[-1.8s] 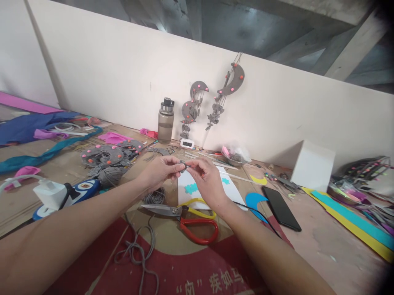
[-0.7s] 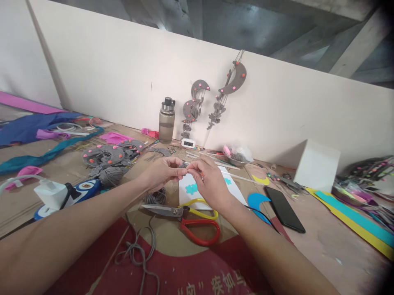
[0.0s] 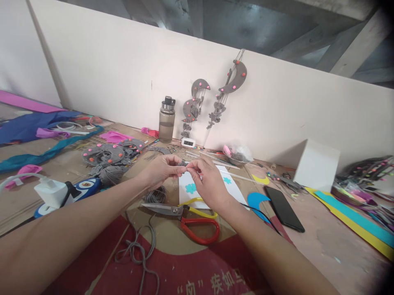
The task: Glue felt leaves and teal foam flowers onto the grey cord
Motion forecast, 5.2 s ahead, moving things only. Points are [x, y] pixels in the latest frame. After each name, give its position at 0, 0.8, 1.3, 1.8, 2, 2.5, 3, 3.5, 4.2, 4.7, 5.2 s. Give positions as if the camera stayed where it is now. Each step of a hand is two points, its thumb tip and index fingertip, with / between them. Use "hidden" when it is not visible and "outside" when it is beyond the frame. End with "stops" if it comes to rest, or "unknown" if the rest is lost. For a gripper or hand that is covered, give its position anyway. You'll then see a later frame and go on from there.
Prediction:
small grey felt leaf piece on cord: [185, 165] [185, 164] [186, 165] [185, 165] [186, 165] [187, 165] [182, 160] [186, 166] [187, 166] [176, 156] [173, 151]
left hand: [187, 170]/[183, 169] [187, 166]/[181, 166] [188, 169]/[183, 168] [187, 167]/[182, 167] [188, 167]/[183, 169] [188, 168]/[182, 168] [182, 160]/[180, 162] [187, 166]/[183, 170] [188, 167]/[184, 171] [177, 156]/[174, 159] [174, 153]/[172, 153]
right hand: [190, 169]/[188, 170] [194, 168]/[190, 169] [187, 171]/[189, 173] [188, 169]/[188, 168] [189, 170]/[190, 172] [189, 169]/[193, 175] [196, 164]/[194, 166] [191, 170]/[191, 170] [192, 170]/[191, 172] [191, 174]/[189, 180] [204, 227]/[187, 209]

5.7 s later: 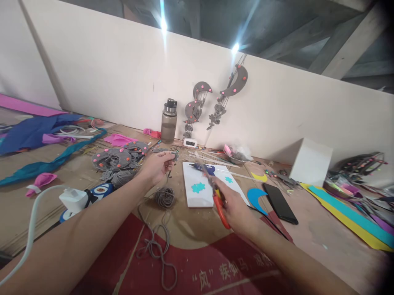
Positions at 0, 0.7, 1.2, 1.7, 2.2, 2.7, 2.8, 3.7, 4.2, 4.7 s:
small grey felt leaf piece on cord: [175, 155] [197, 175] [204, 186] [200, 182] [196, 174] [198, 178] [198, 179] [197, 182] [197, 182] [199, 179]
scissors with red and yellow handles: [214, 185] [220, 174] [217, 179] [221, 181] [217, 183] [212, 186] [212, 186] [210, 187] [210, 188] [222, 180]
left hand: [177, 156]/[173, 156] [197, 175]/[194, 174] [205, 188]/[202, 186] [201, 182]/[199, 181] [197, 175]/[195, 174] [199, 176]/[197, 174] [200, 176]/[198, 174] [203, 179]/[199, 177] stops
right hand: [216, 201]/[209, 178] [210, 181]/[214, 171] [206, 189]/[213, 174] [215, 188]/[216, 171] [213, 189]/[213, 175] [212, 196]/[209, 180] [212, 196]/[209, 180] [210, 197]/[207, 181] [210, 197]/[207, 182] [213, 186]/[215, 174]

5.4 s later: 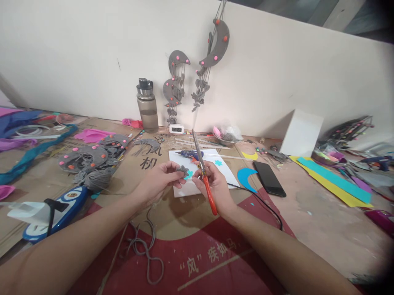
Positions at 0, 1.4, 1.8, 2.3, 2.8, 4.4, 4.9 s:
small grey felt leaf piece on cord: [184, 171] [157, 148] [160, 148] [171, 157] [173, 160] [169, 159] [172, 160]
scissors with red and yellow handles: [204, 172] [197, 178] [202, 205] [200, 209] stops
left hand: [187, 174]/[182, 173] [157, 148]/[152, 149] [161, 151]/[156, 153] [172, 160]/[168, 160] [175, 164]/[172, 164] [172, 162]/[167, 163] [174, 163]/[170, 165]
right hand: [192, 180]/[197, 165] [197, 191]/[195, 177] [218, 216]/[196, 202] [188, 164]/[186, 160] [180, 161]/[179, 164] unknown

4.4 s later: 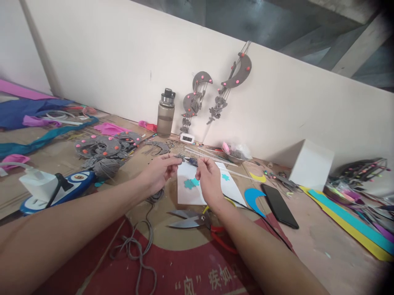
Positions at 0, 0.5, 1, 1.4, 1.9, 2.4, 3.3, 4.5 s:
small grey felt leaf piece on cord: [182, 158] [185, 160] [186, 162] [180, 155] [178, 153] stops
scissors with red and yellow handles: [204, 220] [204, 220] [204, 220] [204, 220] [206, 220] [211, 215] [201, 186] [200, 185]
left hand: [184, 162]/[178, 163] [187, 163]/[181, 165] [188, 165]/[181, 168] [184, 158]/[178, 161] [181, 156]/[175, 156] [178, 153]/[172, 153] stops

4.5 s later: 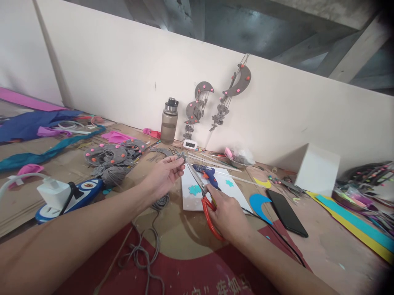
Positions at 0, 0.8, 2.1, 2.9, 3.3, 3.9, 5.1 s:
scissors with red and yellow handles: [204, 192] [204, 192] [215, 188] [209, 194] stops
right hand: [208, 202]/[205, 187] [209, 201]/[205, 188] [216, 196]/[212, 181] [209, 201]/[205, 200] [208, 202]/[208, 207] [207, 202]/[208, 209] [210, 202]/[207, 197]

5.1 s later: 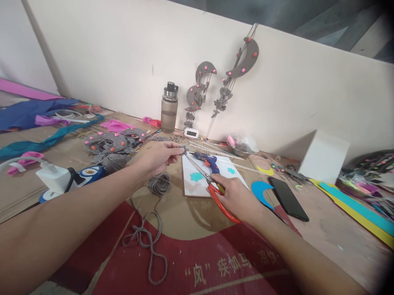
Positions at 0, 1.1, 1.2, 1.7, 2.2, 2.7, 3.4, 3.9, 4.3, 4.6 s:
small grey felt leaf piece on cord: [185, 148] [181, 141] [181, 141] [183, 141] [184, 143] [185, 144] [186, 145] [184, 144] stops
left hand: [186, 151]/[182, 152] [181, 144]/[179, 145] [182, 144]/[180, 145] [183, 144]/[182, 145] [185, 145]/[182, 147] [185, 147]/[181, 148] [185, 147]/[181, 149] [184, 147]/[180, 147] stops
right hand: [212, 188]/[208, 183] [208, 184]/[208, 175] [208, 185]/[208, 175] [209, 184]/[208, 175] [207, 187]/[208, 191] [206, 186]/[206, 191] [206, 187]/[207, 192] [205, 189]/[204, 188] [206, 188]/[206, 178] [210, 184]/[208, 174]

